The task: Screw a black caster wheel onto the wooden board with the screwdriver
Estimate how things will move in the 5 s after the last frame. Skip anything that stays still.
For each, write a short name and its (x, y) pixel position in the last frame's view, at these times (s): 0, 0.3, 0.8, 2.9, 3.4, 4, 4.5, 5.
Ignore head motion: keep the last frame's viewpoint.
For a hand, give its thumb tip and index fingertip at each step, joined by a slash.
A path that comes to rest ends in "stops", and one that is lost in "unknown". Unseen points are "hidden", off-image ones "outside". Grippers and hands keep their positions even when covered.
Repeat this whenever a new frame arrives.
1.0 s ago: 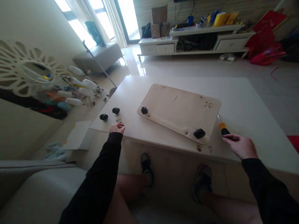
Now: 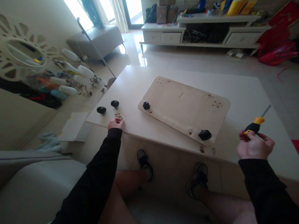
yellow and black screwdriver: (258, 121) (257, 122) (254, 121) (248, 117) (252, 116) (262, 109) (265, 108) (226, 116)
small metal screw: hidden hidden hidden hidden hidden (144, 108) (179, 110) (181, 117)
right hand: (244, 136)/(262, 134) (244, 137)/(262, 134) (242, 132)/(258, 133) (234, 131)/(248, 125) (239, 127)/(250, 123) (255, 128)/(264, 122) (259, 129)/(269, 124) (273, 125)/(264, 124)

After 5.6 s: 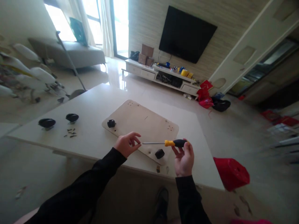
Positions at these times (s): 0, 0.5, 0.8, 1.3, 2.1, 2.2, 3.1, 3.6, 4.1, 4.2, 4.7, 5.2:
yellow and black screwdriver: (168, 143) (170, 142) (167, 142) (169, 145) (166, 145) (165, 144) (165, 145) (172, 145) (180, 147) (185, 147) (194, 150) (192, 154)
small metal screw: (142, 144) (143, 143) (140, 143) (143, 145) (141, 145) (140, 145) (140, 145) (145, 145) (154, 145) (159, 145) (167, 148) (170, 157)
left hand: (139, 144)/(140, 138) (140, 145)/(141, 139) (139, 144)/(139, 137) (142, 146)/(140, 138) (139, 146)/(141, 140) (138, 146)/(141, 141) (138, 146)/(141, 139) (145, 146)/(146, 139) (148, 149)/(148, 140) (150, 152)/(150, 144) (158, 159)/(157, 150) (153, 154)/(157, 148)
right hand: (186, 141)/(184, 140) (186, 142)/(186, 141) (186, 141)/(184, 142) (183, 143)/(184, 144) (184, 142)/(182, 143) (183, 142)/(181, 143) (176, 144)/(181, 142) (184, 143)/(185, 146) (194, 145)/(195, 148) (200, 146)/(200, 148) (210, 148)/(210, 150) (203, 149)/(206, 147)

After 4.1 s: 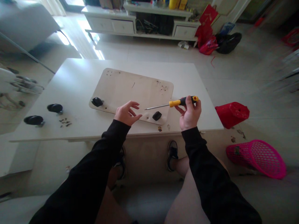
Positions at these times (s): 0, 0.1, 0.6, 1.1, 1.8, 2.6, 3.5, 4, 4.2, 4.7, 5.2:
yellow and black screwdriver: (174, 103) (179, 102) (190, 102) (187, 106) (175, 110) (167, 113) (161, 114) stops
small metal screw: (146, 110) (151, 108) (161, 108) (165, 116) (160, 117) hidden hidden hidden hidden hidden hidden
left hand: (142, 115)/(139, 107) (145, 117)/(143, 110) (156, 121)/(153, 114) (151, 118)/(153, 112) (152, 115)/(153, 111) (151, 116)/(154, 111) (149, 119)/(152, 114) (152, 118)/(155, 114) stops
right hand: (189, 95)/(191, 99) (195, 94)/(197, 98) (207, 93)/(209, 96) (198, 96)/(204, 94) (175, 108)/(184, 98) (165, 117)/(172, 104) (162, 119)/(167, 107) (166, 116)/(169, 107) (167, 116)/(169, 107) (167, 113)/(170, 106) (166, 114)/(170, 108)

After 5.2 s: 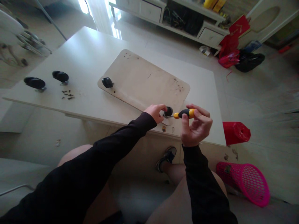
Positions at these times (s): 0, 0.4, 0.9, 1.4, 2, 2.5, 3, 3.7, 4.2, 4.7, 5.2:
left hand: (160, 118)/(166, 113) (160, 118)/(167, 113) (161, 118)/(166, 113) (162, 118)/(166, 114) (162, 118)/(166, 115) (173, 121)/(176, 114) (176, 117)/(174, 114) (175, 116)/(175, 113) (171, 117)/(173, 115) (168, 117)/(177, 99) (165, 109)/(162, 93)
right hand: (182, 116)/(192, 112) (187, 118)/(192, 111) (187, 118)/(193, 113) (186, 118)/(193, 112) (182, 117)/(192, 112) (183, 119)/(191, 116) (204, 117)/(207, 112) unknown

